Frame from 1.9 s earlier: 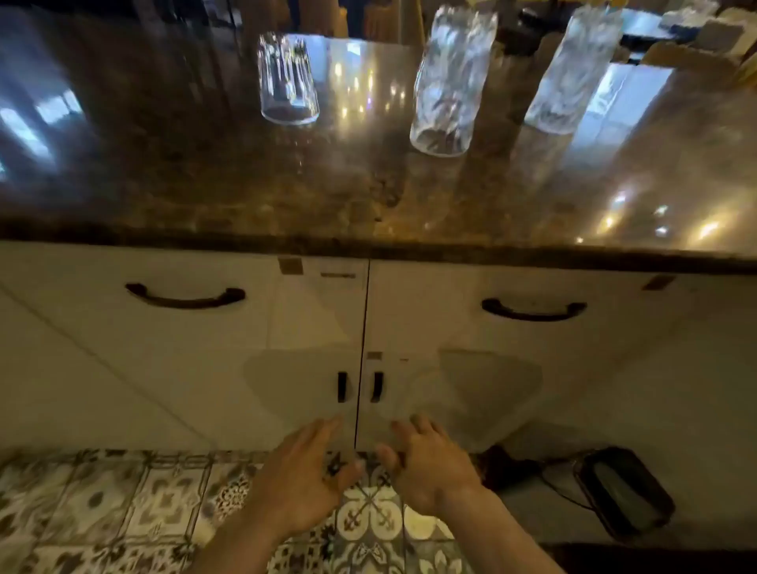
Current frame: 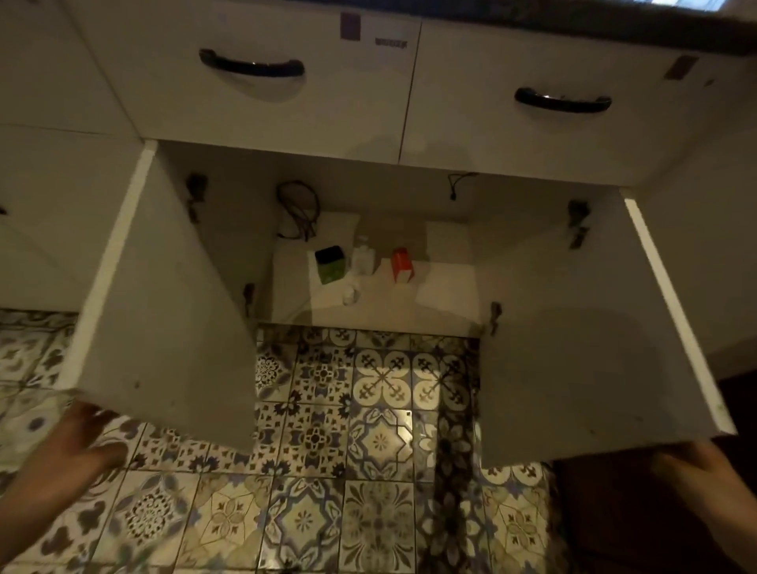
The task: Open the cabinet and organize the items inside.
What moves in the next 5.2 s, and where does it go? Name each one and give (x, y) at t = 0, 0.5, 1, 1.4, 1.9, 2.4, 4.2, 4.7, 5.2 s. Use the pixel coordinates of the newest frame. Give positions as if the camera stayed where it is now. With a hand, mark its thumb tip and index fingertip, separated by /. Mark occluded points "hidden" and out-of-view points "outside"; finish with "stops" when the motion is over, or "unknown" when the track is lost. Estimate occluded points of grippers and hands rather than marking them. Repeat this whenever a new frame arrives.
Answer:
green tin with black lid: (330, 264) (330, 264) (330, 264) (330, 264) (330, 264) (330, 264) hidden hidden (281, 241)
white pump bottle: (363, 258) (363, 258) (363, 258) (363, 258) (363, 258) (363, 258) (280, 269) (266, 265) (271, 270)
right hand: (650, 473)/(641, 428) (442, 462)/(457, 443) (387, 308)/(406, 281) (376, 298)/(397, 274) (385, 289)/(394, 276) (367, 268)/(378, 257) (278, 273)/(286, 257) (267, 274)/(278, 251) (381, 252)/(393, 244)

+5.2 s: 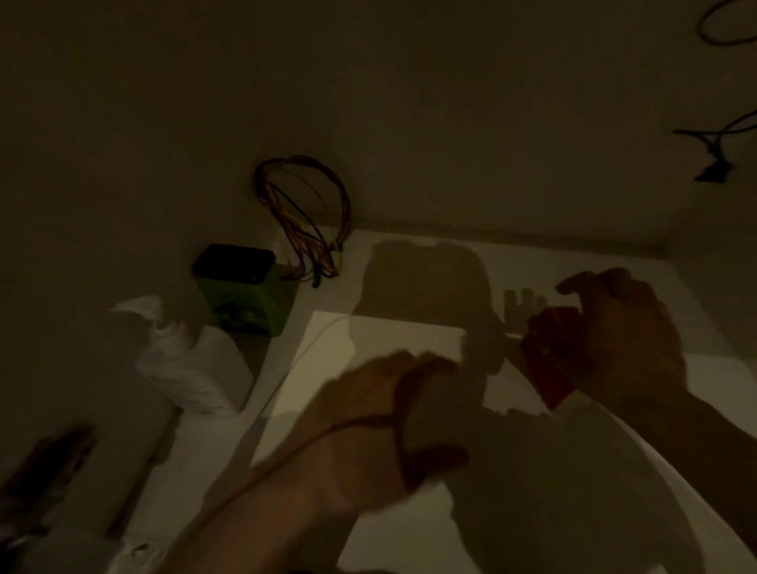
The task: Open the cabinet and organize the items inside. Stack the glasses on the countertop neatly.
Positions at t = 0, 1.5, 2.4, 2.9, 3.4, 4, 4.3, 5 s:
small red box: (554, 355) (259, 340) (249, 335) stops
left hand: (480, 471)/(476, 360) (187, 511)/(197, 427) (209, 461)/(184, 414) (474, 453)/(428, 368) (539, 455)/(481, 371) outside/(501, 501) unknown
right hand: (535, 322)/(563, 298) (251, 357)/(268, 319) (297, 358)/(313, 322) (464, 402)/(481, 365) (582, 456)/(592, 411) outside/(623, 563) unknown

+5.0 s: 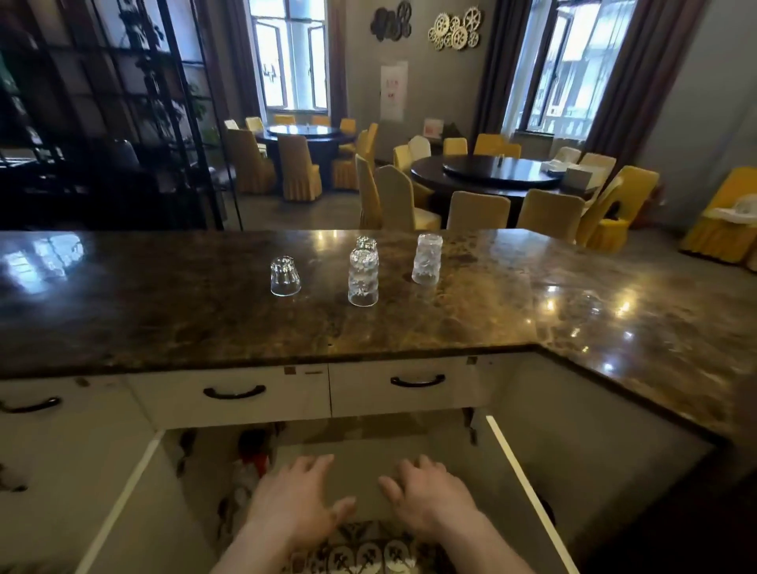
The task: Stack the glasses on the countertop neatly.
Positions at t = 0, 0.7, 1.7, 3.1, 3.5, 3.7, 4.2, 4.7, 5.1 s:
short clear glass: (285, 276) (285, 276) (285, 276) (304, 259) stops
short clear glass: (365, 245) (365, 245) (365, 245) (365, 245) (365, 245) (365, 245) (372, 254) (360, 216) (361, 236)
tall textured glass: (363, 278) (363, 278) (363, 278) (372, 258) stops
tall textured glass: (427, 258) (427, 258) (427, 258) (427, 258) (427, 258) (427, 258) (438, 254) (420, 234) (424, 250)
left hand: (359, 498)/(336, 448) (310, 352)/(289, 306) (306, 274)/(303, 237) (320, 277)/(301, 253) (322, 267)/(301, 248) (335, 223)/(333, 199) (361, 254)/(385, 249) (369, 222)/(349, 206) (371, 249)/(356, 228)
right hand: (380, 475)/(397, 468) (362, 334)/(385, 319) (351, 273)/(339, 236) (352, 266)/(372, 246) (357, 269)/(374, 247) (406, 247)/(398, 228) (430, 269)/(420, 257) (407, 246)/(429, 230) (410, 262)/(428, 245)

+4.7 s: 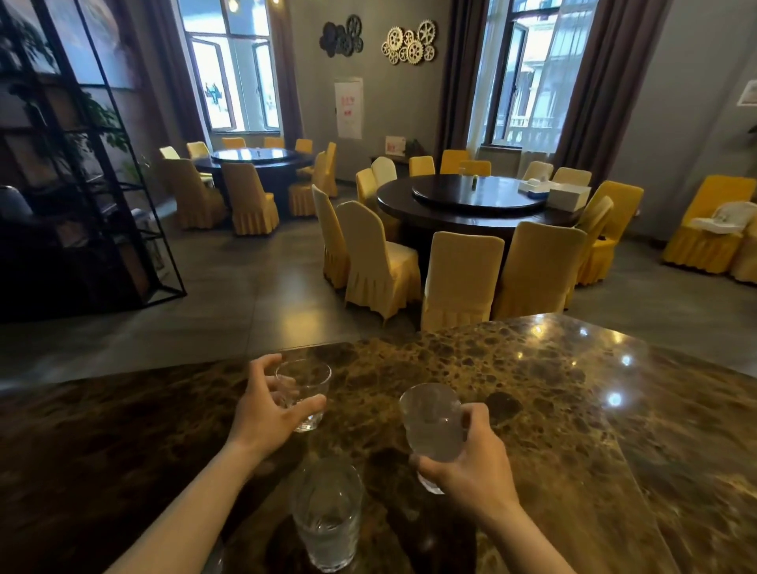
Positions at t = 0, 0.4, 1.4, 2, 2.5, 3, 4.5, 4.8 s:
short clear glass: (175, 559) (175, 559) (174, 549) outside outside outside stops
short clear glass: (304, 394) (312, 423) (299, 435) (201, 482) (182, 494) (192, 487) stops
tall textured glass: (328, 514) (328, 514) (328, 514) (328, 514) (328, 514) (347, 500) (337, 553) (337, 550)
tall textured glass: (433, 434) (442, 459) (444, 453) (444, 453) (444, 453) (443, 462) (299, 445) (304, 443)
left hand: (324, 402)/(284, 360) (332, 442)/(302, 391) outside/(209, 467) outside/(210, 526) outside/(205, 521) (370, 551)/(356, 426) outside/(335, 500) outside/(334, 496)
right hand: (408, 466)/(447, 416) (417, 499)/(446, 438) (302, 455)/(281, 396) (202, 500)/(178, 449) (178, 517)/(161, 439) (446, 488)/(426, 401) (284, 465)/(279, 399) (294, 464)/(285, 397)

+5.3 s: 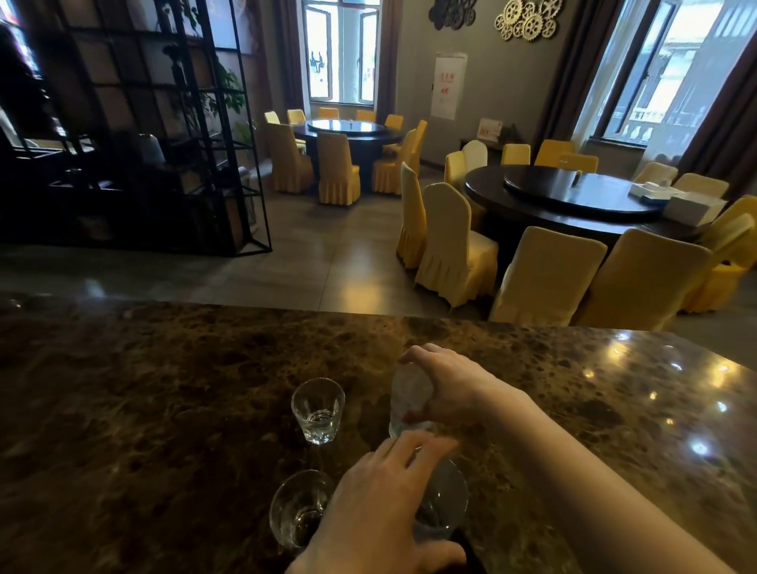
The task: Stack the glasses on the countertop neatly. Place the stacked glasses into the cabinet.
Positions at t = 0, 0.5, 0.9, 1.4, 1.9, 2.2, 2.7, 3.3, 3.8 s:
short clear glass: (303, 510) (296, 515) (312, 512) (314, 509) (254, 534) outside outside outside outside
short clear glass: (318, 411) (314, 412) (314, 415) (311, 414) (317, 415) (361, 505) outside outside outside
tall textured glass: (439, 499) (416, 522) stops
left hand: (470, 544)/(464, 435) (315, 550)/(296, 420) (330, 542)/(335, 444) (328, 534)/(336, 460) outside/(291, 461) outside/(272, 500) outside outside outside
right hand: (401, 411)/(400, 351) (323, 431)/(305, 368) (322, 430)/(289, 379) (312, 433)/(290, 382) (311, 440)/(299, 366) (345, 548)/(332, 427) outside outside outside

